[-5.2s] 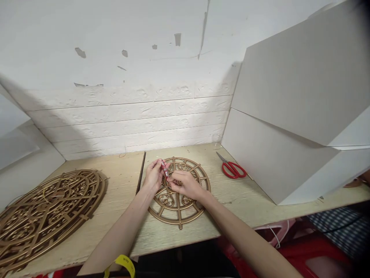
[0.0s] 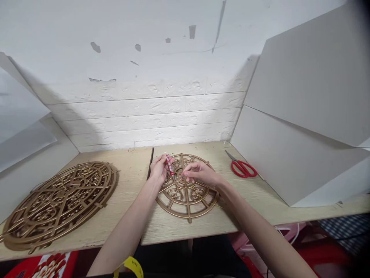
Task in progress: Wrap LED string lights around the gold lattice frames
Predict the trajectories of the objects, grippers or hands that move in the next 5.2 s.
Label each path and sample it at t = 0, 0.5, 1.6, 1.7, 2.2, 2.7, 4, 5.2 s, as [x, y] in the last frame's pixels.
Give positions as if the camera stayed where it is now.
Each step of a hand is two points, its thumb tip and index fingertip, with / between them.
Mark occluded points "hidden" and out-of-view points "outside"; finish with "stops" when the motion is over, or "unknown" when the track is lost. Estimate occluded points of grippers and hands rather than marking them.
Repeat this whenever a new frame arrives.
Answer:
thin gold LED string wire: [185, 177] [176, 181] [177, 178] [177, 177] [176, 176] [193, 158] [213, 176] [207, 161]
right hand: [183, 173]/[183, 176] [179, 179]/[175, 177] [177, 177]/[177, 179] [177, 177]/[176, 175] [177, 178]/[172, 177] [194, 158]/[190, 154] [215, 184]/[212, 179] [211, 156]/[211, 157]

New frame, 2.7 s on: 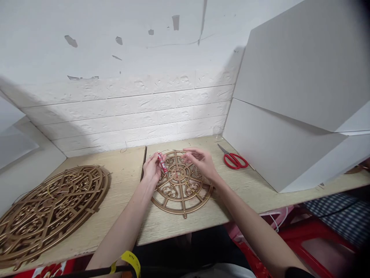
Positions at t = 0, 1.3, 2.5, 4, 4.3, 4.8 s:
thin gold LED string wire: [185, 154] [206, 170] [199, 156] [174, 177] stops
right hand: [186, 154]/[182, 150] [209, 178]/[206, 174] [203, 151]/[203, 152] [172, 177]/[174, 180] stops

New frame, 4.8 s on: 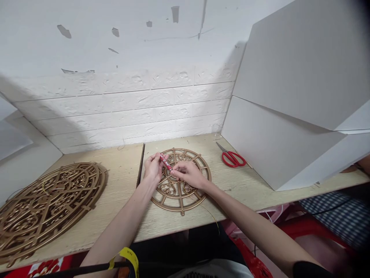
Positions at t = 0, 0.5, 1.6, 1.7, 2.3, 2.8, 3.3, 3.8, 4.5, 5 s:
thin gold LED string wire: [172, 173] [170, 172] [170, 175] [170, 175] [171, 175] [171, 175] [171, 176] [171, 175] [181, 167] [182, 169]
right hand: [171, 173]/[172, 176] [171, 174]/[166, 170] [171, 177]/[167, 175] [171, 177]/[167, 175] [173, 177]/[168, 175] [172, 177]/[167, 175] [171, 178]/[169, 178] [171, 177]/[169, 176] [180, 168]/[181, 166] [184, 167]/[187, 162]

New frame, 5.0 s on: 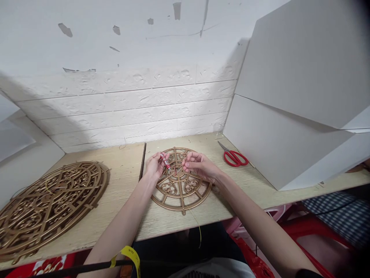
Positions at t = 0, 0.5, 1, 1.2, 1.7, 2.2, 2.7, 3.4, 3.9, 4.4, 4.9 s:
thin gold LED string wire: [184, 168] [182, 170] [177, 176] [177, 176] [177, 176] [177, 175] [191, 173] [197, 172] stops
right hand: [186, 166]/[188, 161] [182, 168]/[180, 165] [174, 174]/[175, 174] [173, 173]/[175, 174] [174, 175]/[177, 175] [176, 175]/[177, 175] [189, 171]/[190, 173] [196, 170]/[195, 171] stops

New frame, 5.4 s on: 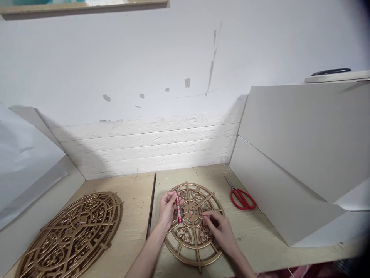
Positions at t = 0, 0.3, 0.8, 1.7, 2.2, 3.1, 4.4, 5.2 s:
red and pink battery stick: [179, 210] [179, 209] [179, 209] [179, 209] [179, 209] [179, 209] [176, 201] [178, 203]
thin gold LED string wire: [203, 217] [204, 217] [203, 217] [203, 217] [202, 217] [202, 217] [183, 213] [184, 212]
left hand: [178, 194]/[176, 195] [178, 194]/[176, 195] [179, 193]/[176, 195] [178, 193]/[177, 194] [179, 193]/[177, 195] [178, 193]/[176, 195] [172, 188]/[171, 192] [171, 190]/[171, 192]
right hand: [204, 215]/[202, 217] [204, 216]/[201, 217] [204, 216]/[201, 218] [204, 216]/[201, 218] [203, 216]/[201, 218] [203, 216]/[200, 218] [181, 214]/[181, 215] [184, 213]/[183, 215]

